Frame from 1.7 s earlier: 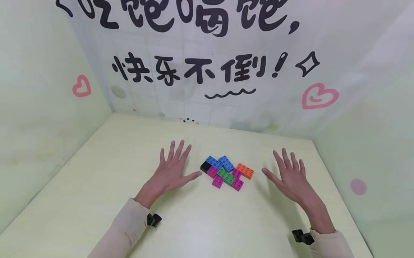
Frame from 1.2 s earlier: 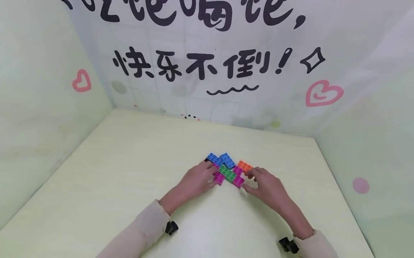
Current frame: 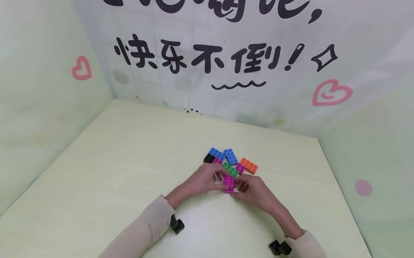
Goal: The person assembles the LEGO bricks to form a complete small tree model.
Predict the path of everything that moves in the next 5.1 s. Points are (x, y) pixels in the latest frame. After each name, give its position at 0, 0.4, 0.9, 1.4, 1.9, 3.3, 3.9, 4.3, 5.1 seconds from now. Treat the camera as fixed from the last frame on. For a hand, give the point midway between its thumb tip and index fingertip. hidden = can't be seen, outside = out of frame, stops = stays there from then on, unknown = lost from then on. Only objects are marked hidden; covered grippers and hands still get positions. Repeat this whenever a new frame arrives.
magenta square brick: (240, 168) (240, 168) (240, 168) (240, 168) (240, 168) (244, 173) (233, 182) stops
right hand: (233, 192) (233, 191) (232, 192) (235, 190) (236, 189) (246, 178) (237, 185) stops

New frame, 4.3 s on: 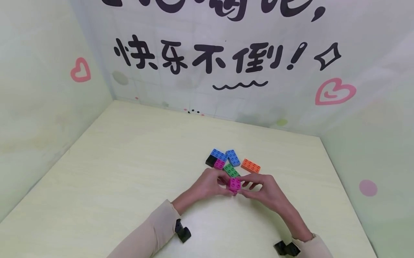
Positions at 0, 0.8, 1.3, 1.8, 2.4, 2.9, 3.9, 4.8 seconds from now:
left hand: (234, 190) (235, 187) (236, 188) (235, 186) (236, 179) (240, 175) (238, 182) (241, 183)

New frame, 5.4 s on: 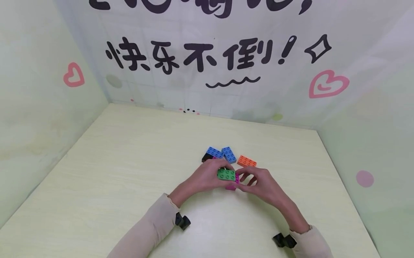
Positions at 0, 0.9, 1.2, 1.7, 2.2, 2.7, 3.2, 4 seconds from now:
orange long brick: (247, 162) (249, 165) (244, 174) (245, 177) (244, 177) (243, 176) (244, 176) (245, 179)
left hand: (235, 179) (235, 182) (234, 182) (234, 182) (233, 182) (234, 182) (234, 182) (226, 157)
right hand: (236, 182) (251, 170) (246, 178) (246, 181) (243, 181) (237, 179) stops

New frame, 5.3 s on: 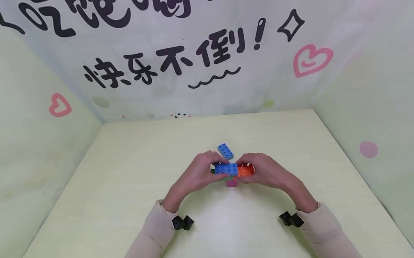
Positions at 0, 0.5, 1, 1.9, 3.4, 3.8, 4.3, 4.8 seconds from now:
right hand: (239, 175) (238, 175) (237, 176) (233, 172) (235, 174) (237, 172) (232, 156) (216, 151)

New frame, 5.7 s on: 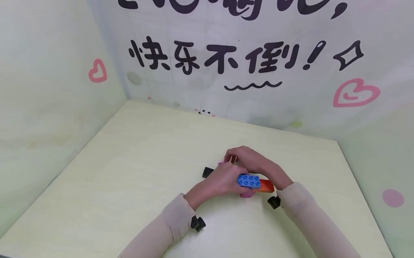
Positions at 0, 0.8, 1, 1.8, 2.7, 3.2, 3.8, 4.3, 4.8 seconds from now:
magenta square brick: (221, 164) (268, 179) stops
orange long brick: (265, 186) (266, 189) (265, 190) (266, 189) (275, 189) (275, 186) stops
blue long brick: (244, 159) (244, 159) (244, 159) (244, 159) (244, 159) (244, 159) (244, 159) (244, 159) (254, 172)
black square brick: (208, 173) (208, 173) (208, 173) (208, 173) (208, 173) (214, 173) (220, 170) stops
left hand: (251, 187) (252, 187) (252, 187) (252, 187) (222, 170) (214, 176) (240, 157) (245, 159) (255, 174)
right hand: (230, 166) (271, 182) (269, 185) (269, 184) (262, 189) stops

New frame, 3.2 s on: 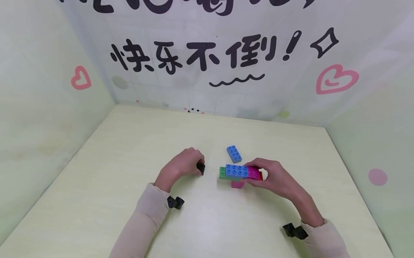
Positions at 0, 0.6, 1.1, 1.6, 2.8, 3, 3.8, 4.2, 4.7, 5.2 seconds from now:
green long brick: (224, 174) (224, 173) (225, 174) (227, 176) (237, 178) stops
blue long brick: (234, 153) (234, 153) (233, 153) (240, 166) (243, 168) stops
left hand: (202, 171) (227, 152) (233, 153) (238, 166) (242, 171) stops
right hand: (247, 178) (247, 177) (247, 178) (248, 178) (256, 170) (255, 171) stops

